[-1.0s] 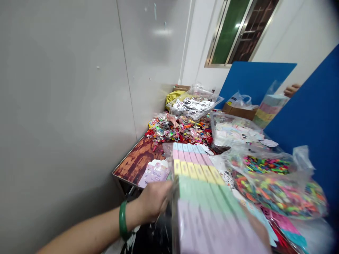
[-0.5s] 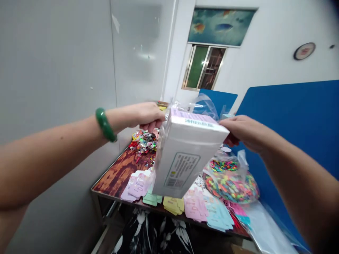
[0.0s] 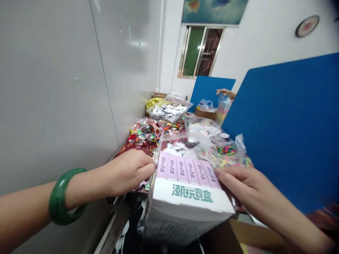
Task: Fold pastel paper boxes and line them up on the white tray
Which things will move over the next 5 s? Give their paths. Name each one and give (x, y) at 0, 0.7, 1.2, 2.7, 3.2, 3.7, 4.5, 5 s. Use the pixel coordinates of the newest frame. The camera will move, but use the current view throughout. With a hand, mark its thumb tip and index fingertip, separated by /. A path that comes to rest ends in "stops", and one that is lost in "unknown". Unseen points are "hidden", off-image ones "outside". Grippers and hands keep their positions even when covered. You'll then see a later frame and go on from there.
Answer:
plastic-wrapped white tray of pastel boxes: (186, 201) (177, 192) (180, 186) (166, 175) (169, 177) (172, 182) (173, 180) (175, 179)
left hand: (153, 168)/(142, 182) (160, 154)/(156, 161) unknown
right hand: (214, 172)/(231, 193) (204, 158)/(211, 171) (224, 150)/(226, 160) (149, 132)/(145, 131) (185, 94)/(181, 98) unknown

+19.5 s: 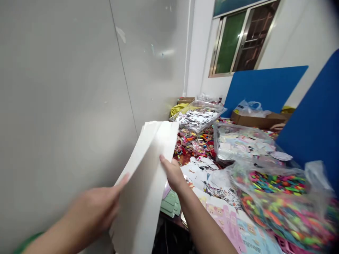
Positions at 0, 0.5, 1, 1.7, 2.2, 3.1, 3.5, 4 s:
stack of flat white cardboard blanks: (144, 187) (146, 146) (135, 152) (134, 135) (155, 135) (169, 144) (179, 146) (184, 121)
left hand: (113, 200)/(127, 177) (136, 140)/(117, 119) (122, 138)/(121, 136) (122, 138)/(124, 137) (143, 140)/(145, 133) (157, 132)/(156, 130) (165, 137)/(168, 133) (162, 143)/(162, 140)
right hand: (160, 155)/(155, 157) (158, 136)/(156, 133) (142, 135)/(144, 135) (147, 132)/(146, 132) (169, 130)/(168, 130) (175, 147)/(177, 140) (192, 141)/(193, 138) (185, 152)/(186, 150)

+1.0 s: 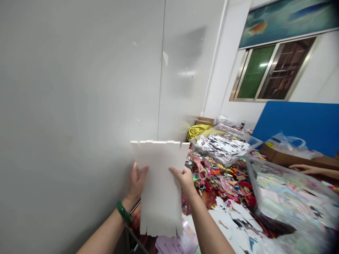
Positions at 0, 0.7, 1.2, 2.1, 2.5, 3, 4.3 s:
stack of flat white cardboard blanks: (160, 187) (161, 163) (193, 174) (213, 191) (230, 202) (229, 159) (191, 207)
left hand: (148, 165)/(146, 161) (148, 166)/(149, 162) (181, 181)/(181, 169) (194, 169)/(190, 162) (213, 184)/(211, 174) (199, 185)/(196, 179) (183, 180)/(185, 178)
right hand: (172, 166)/(172, 165) (178, 163)/(175, 161) (213, 172)/(209, 168) (226, 203)/(224, 188) (251, 198)/(245, 189) (233, 208)/(230, 202) (221, 170)/(219, 154)

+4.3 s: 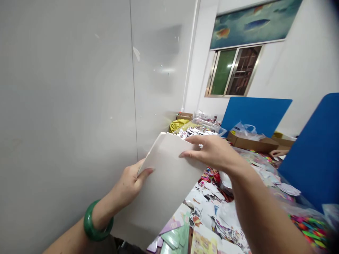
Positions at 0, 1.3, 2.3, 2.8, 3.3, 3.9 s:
stack of flat white cardboard blanks: (159, 189) (135, 199) (153, 183) (148, 142) (165, 179) (143, 205)
left hand: (153, 168)/(156, 167) (139, 165)/(149, 143) (142, 142)/(142, 130) (139, 151)/(136, 140) (131, 185)/(132, 159) (146, 148)/(156, 145)
right hand: (183, 155)/(183, 143) (159, 148)/(152, 139) (150, 144)/(166, 118) (206, 184)/(199, 178) (210, 159)/(204, 156) (170, 151)/(163, 146)

